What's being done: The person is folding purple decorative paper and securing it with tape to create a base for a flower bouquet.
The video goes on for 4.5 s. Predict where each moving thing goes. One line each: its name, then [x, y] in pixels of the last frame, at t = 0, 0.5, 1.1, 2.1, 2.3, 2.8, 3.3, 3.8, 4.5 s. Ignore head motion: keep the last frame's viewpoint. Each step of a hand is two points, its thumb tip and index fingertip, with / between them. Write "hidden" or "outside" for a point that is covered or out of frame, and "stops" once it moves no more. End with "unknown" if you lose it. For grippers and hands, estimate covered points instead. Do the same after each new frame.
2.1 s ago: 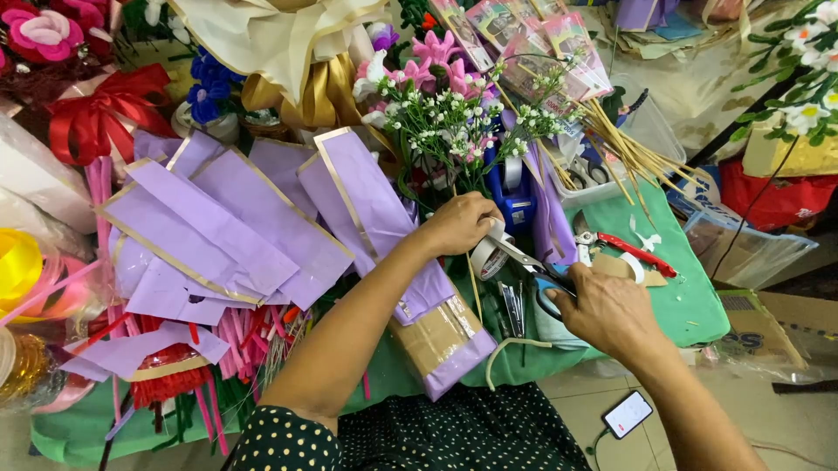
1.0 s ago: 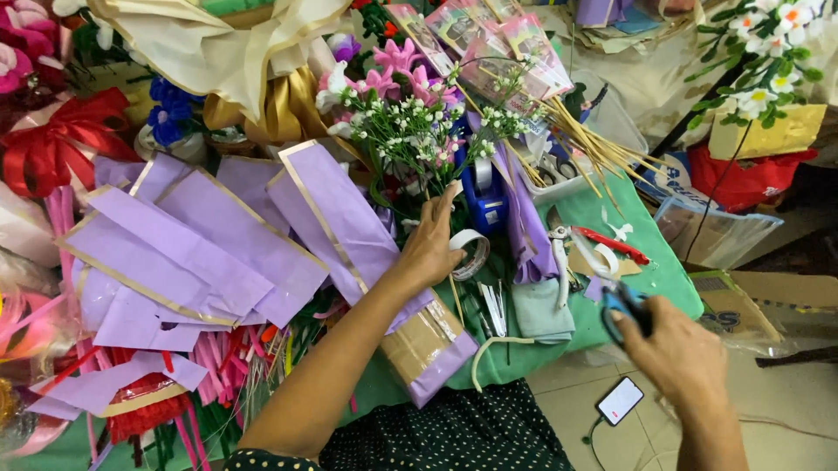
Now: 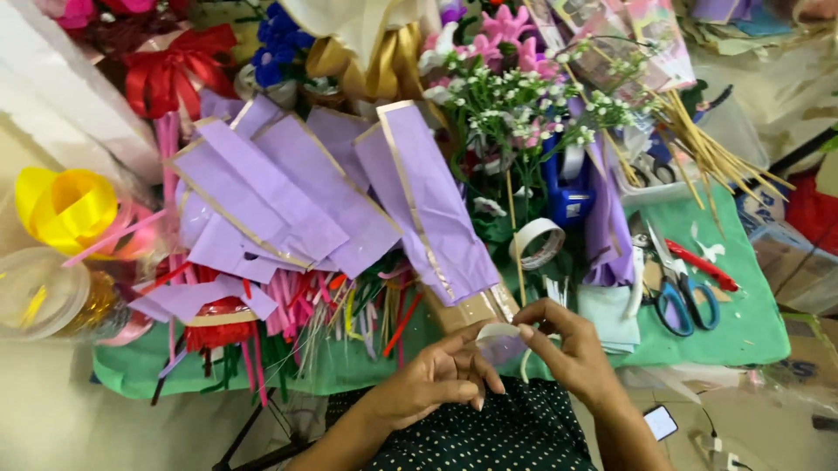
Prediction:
purple paper-wrapped cardboard bouquet base: [435, 229] [435, 229] [437, 242] [444, 243] [442, 243] stops
small piece of white tape: [499, 332] [469, 335] [485, 235] [473, 228] [472, 238] [435, 273] [429, 277] [424, 283] [421, 283]
left hand: [477, 389]/[498, 323] [446, 393]/[470, 325] [478, 338]/[455, 284] [431, 294]/[426, 276] [437, 294]/[421, 274] [439, 296]/[412, 271] [437, 297]/[407, 270] [438, 298]/[404, 271] [438, 298]/[402, 282]
right hand: [521, 327]/[515, 326] [479, 333]/[485, 338] [498, 253]/[489, 243] [486, 244]/[480, 234] [487, 247]/[480, 244] [447, 265]/[445, 274] [442, 269]/[440, 274] [434, 271]/[438, 272] [433, 271]/[436, 272]

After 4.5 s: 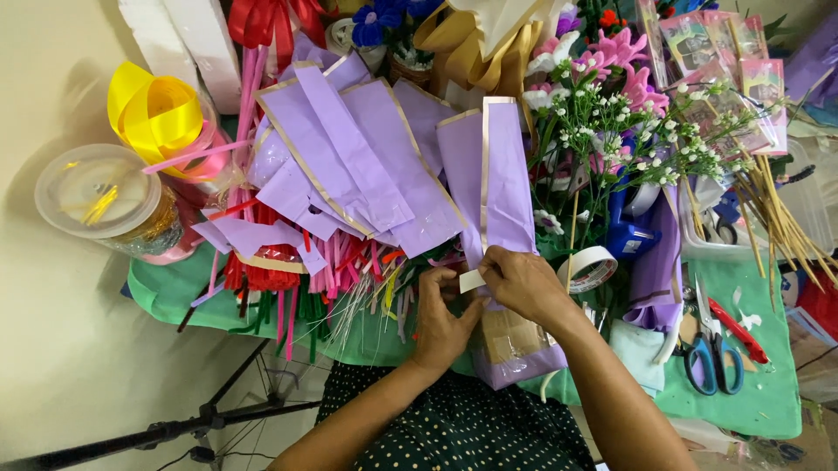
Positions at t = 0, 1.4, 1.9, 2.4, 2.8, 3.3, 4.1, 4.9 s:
purple paper-wrapped cardboard bouquet base: [498, 241] [501, 240] [503, 238] [502, 242] [505, 239] [504, 240] [513, 249] [511, 247]
small piece of white tape: [471, 280] [476, 276] [482, 275] [482, 274] [484, 273] [487, 273] [491, 273] hidden
left hand: [487, 299]/[456, 275] [487, 296]/[471, 279] [488, 294]/[472, 278] [486, 299]/[469, 280] [479, 295]/[475, 284] [490, 275]/[467, 287] [508, 291]/[511, 280] [510, 291]/[506, 278]
right hand: [489, 272]/[488, 273] [488, 277]/[492, 271] [489, 280]/[506, 269] [490, 303]/[492, 275] [482, 316]/[492, 268] [498, 322]/[510, 276] [578, 305]/[574, 286] [578, 310]/[570, 294]

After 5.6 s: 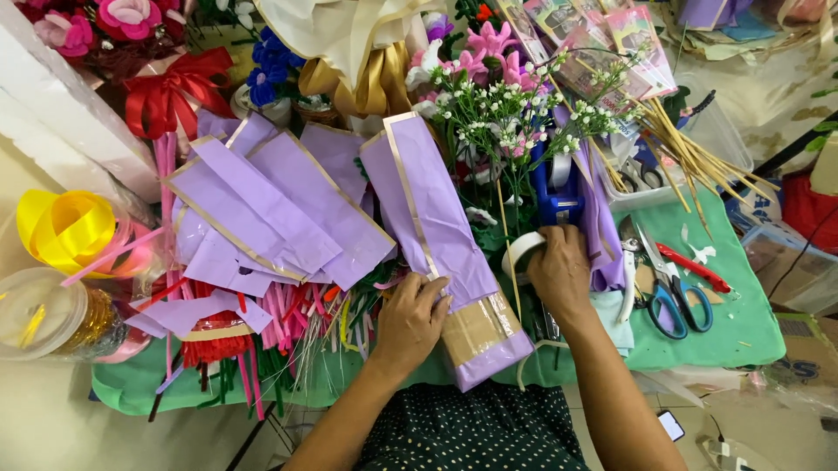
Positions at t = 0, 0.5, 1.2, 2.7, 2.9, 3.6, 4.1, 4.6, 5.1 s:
blue-handled scissors: [666, 276] [666, 276] [666, 276] [665, 278] [670, 278] [654, 306] [607, 285] [608, 283] [663, 276]
white tape roll: [525, 256] [535, 262] [546, 251] [536, 264] stops
left hand: [450, 296]/[447, 282] [525, 293]/[509, 255] [562, 274]/[549, 257] [542, 265]/[535, 224] [541, 265]/[534, 223] [546, 267]/[551, 227] [546, 270]/[550, 229] [543, 271]/[549, 228] [542, 268]/[545, 212]
right hand: [544, 253]/[542, 234] [565, 244]/[538, 232] [570, 246]/[565, 240] [668, 318]/[688, 309] [677, 310]/[698, 307] [669, 342]/[676, 320] [631, 315]/[645, 302] [633, 311]/[647, 301] [670, 306]/[694, 290]

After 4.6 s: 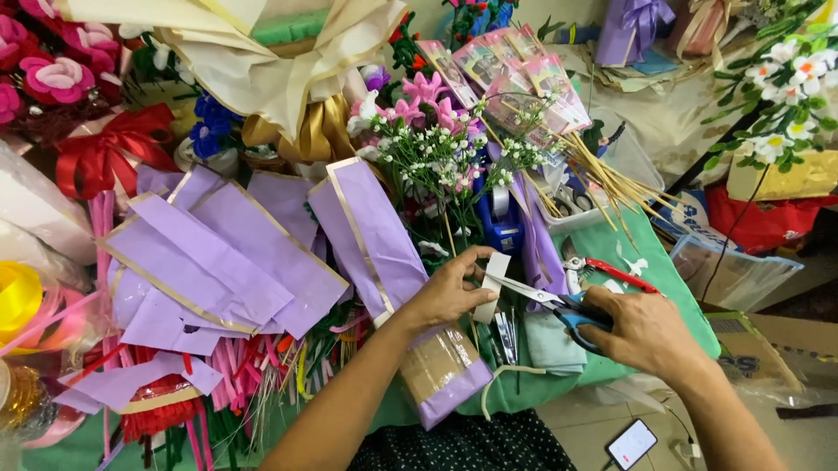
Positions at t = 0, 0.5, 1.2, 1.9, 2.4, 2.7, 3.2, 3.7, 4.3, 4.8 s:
blue-handled scissors: [555, 304] [600, 292] [611, 289] [605, 293] stops
white tape roll: [487, 294] [487, 294] [480, 278] [464, 293] stops
purple paper-wrapped cardboard bouquet base: [393, 284] [393, 284] [393, 284] [393, 284] [393, 284] [392, 288] [383, 299] stops
small piece of white tape: [499, 264] [497, 249] [476, 241] [503, 302] [492, 331] [456, 313] [447, 333] [448, 330] [431, 318] [423, 317]
left hand: [495, 297]/[496, 256] [494, 295]/[492, 241] [485, 281]/[474, 233] [505, 365]/[497, 291] [451, 380]/[428, 311] [391, 347]/[348, 316] [387, 346]/[339, 317] [454, 399]/[416, 333] [468, 421]/[419, 335] [470, 423]/[420, 335]
right hand: [580, 327]/[592, 316] [608, 320]/[628, 303] [612, 313]/[633, 307] [523, 322]/[509, 308] [497, 333]/[489, 331] [463, 323]/[453, 314] [452, 349]/[444, 337] [453, 342]/[446, 335] [435, 315]/[438, 328] [425, 314]/[435, 325]

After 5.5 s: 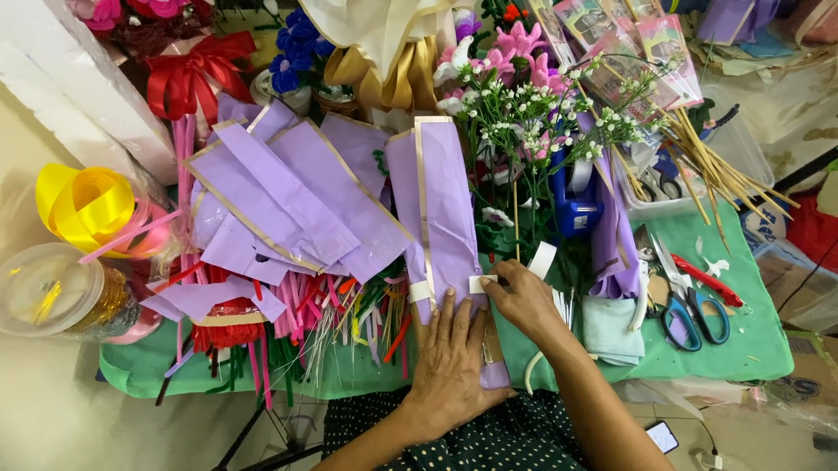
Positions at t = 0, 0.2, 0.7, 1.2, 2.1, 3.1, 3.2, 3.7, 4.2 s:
purple paper-wrapped cardboard bouquet base: [444, 255] [444, 255] [444, 255] [444, 255] [440, 254] [447, 261] [447, 262] [468, 260] [409, 219]
left hand: [517, 394]/[482, 307] [522, 402]/[482, 306] [523, 384]/[483, 297] [520, 383]/[485, 298] [524, 381]/[484, 306] [433, 321]/[403, 292] [434, 323]/[399, 289] [455, 358]/[415, 306] [420, 301]/[364, 259]
right hand: [485, 279]/[494, 290] [483, 280]/[492, 287] [486, 283]/[498, 293] [485, 282]/[500, 292] [490, 300]/[484, 280] [494, 311]/[496, 283] [486, 314]/[489, 285] [503, 332]/[514, 288] [455, 261]/[454, 226]

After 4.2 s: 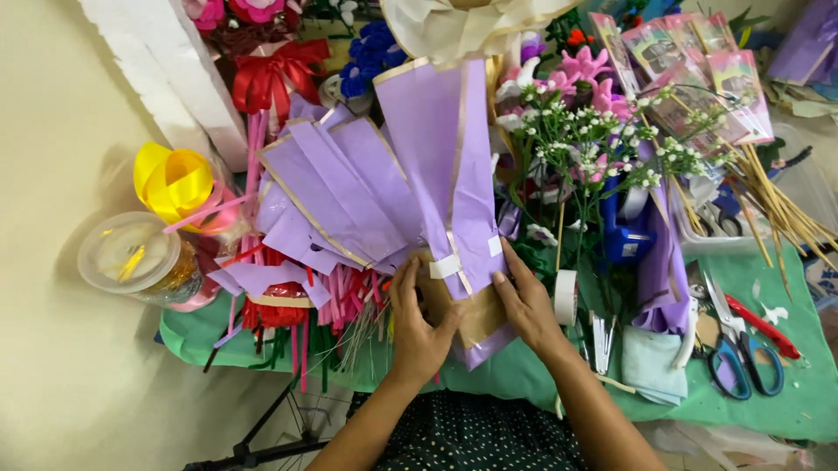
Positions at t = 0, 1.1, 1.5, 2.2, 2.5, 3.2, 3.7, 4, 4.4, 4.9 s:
purple paper-wrapped cardboard bouquet base: [458, 225] [492, 245] [496, 248] [497, 251] stops
small piece of white tape: [444, 267] [459, 283] [465, 290] [466, 294] [465, 295] [466, 294] [465, 295] [465, 301] stops
left hand: [462, 305]/[412, 258] [461, 289]/[438, 258] [461, 287]/[465, 280] [468, 293]/[464, 291] [465, 292]/[463, 291] [467, 292]/[463, 292] [464, 294]/[463, 289] [467, 296]/[466, 294] [466, 292]/[460, 292] [470, 286]/[457, 294]
right hand: [499, 271]/[501, 237] [521, 310]/[537, 250] [523, 315]/[536, 265] [529, 320]/[536, 272] stops

